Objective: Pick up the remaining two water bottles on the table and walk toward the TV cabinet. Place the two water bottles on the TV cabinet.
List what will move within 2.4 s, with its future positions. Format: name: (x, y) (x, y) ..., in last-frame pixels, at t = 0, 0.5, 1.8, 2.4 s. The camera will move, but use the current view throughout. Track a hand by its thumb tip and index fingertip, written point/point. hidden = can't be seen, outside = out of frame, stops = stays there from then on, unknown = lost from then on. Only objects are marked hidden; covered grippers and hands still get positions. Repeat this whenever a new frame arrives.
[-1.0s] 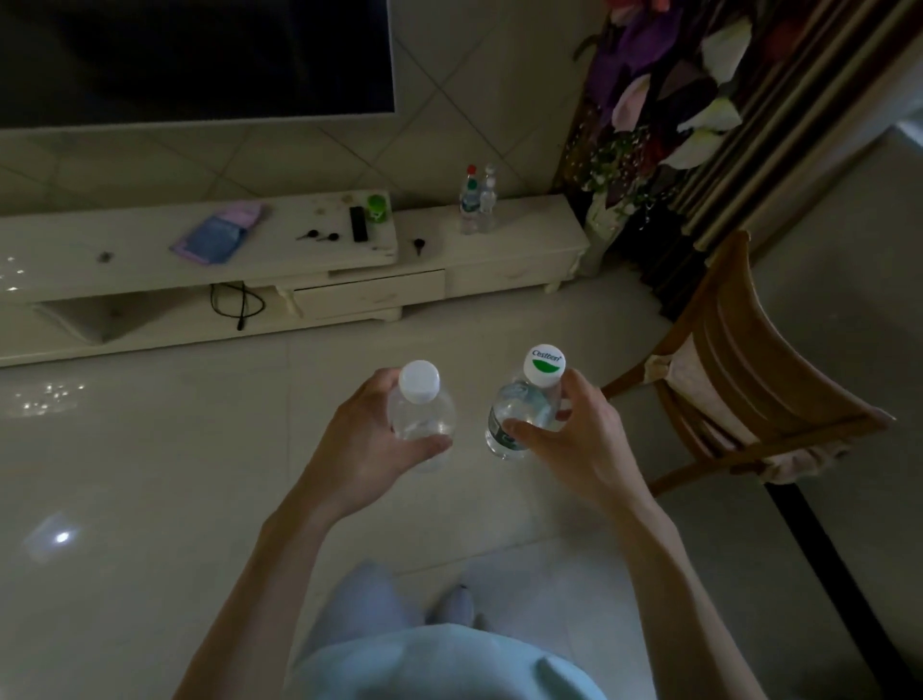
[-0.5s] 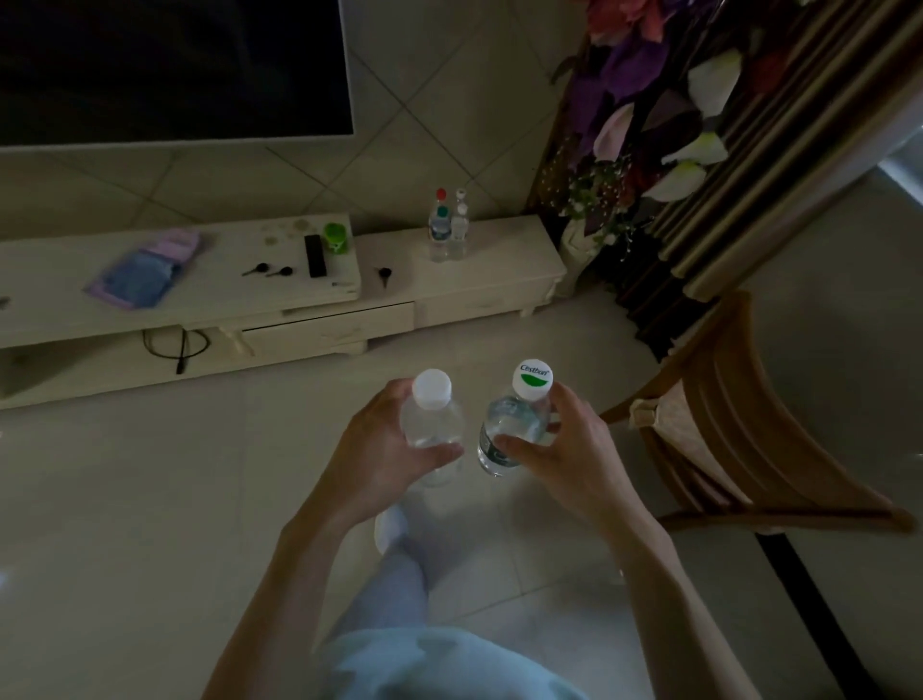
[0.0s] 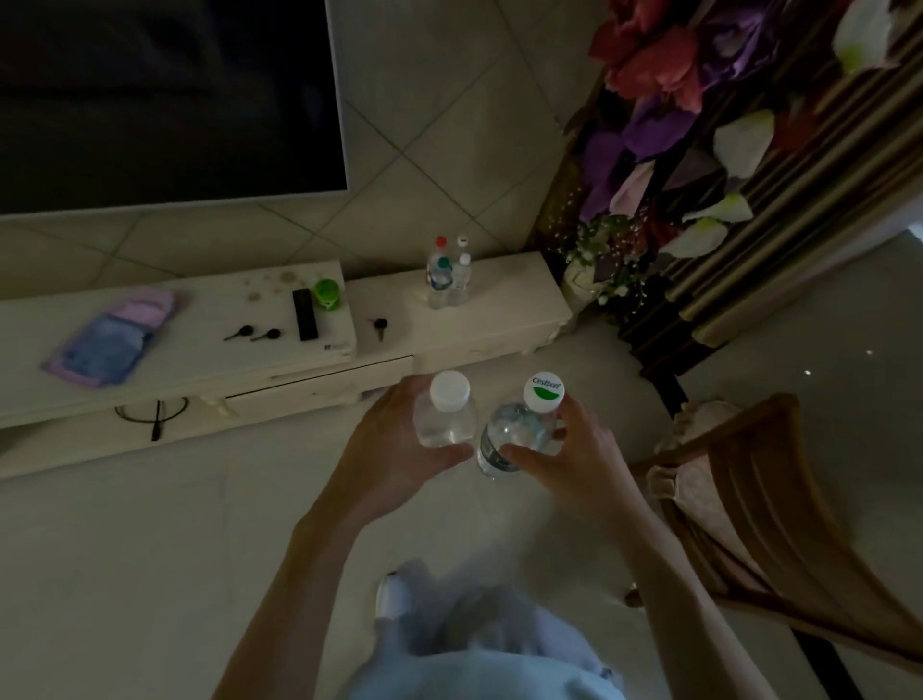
clear water bottle with plain white cap: (446, 419) (483, 301) (444, 255) (444, 287)
water bottle with green-and-white cap and green label: (521, 427) (537, 301) (472, 258) (466, 292)
left hand: (474, 444)/(444, 382) (508, 315)/(475, 275) (458, 260)/(439, 248) (453, 291)/(438, 281)
right hand: (505, 449)/(534, 389) (526, 317)/(540, 273) (463, 264)/(472, 255) (460, 301)/(468, 287)

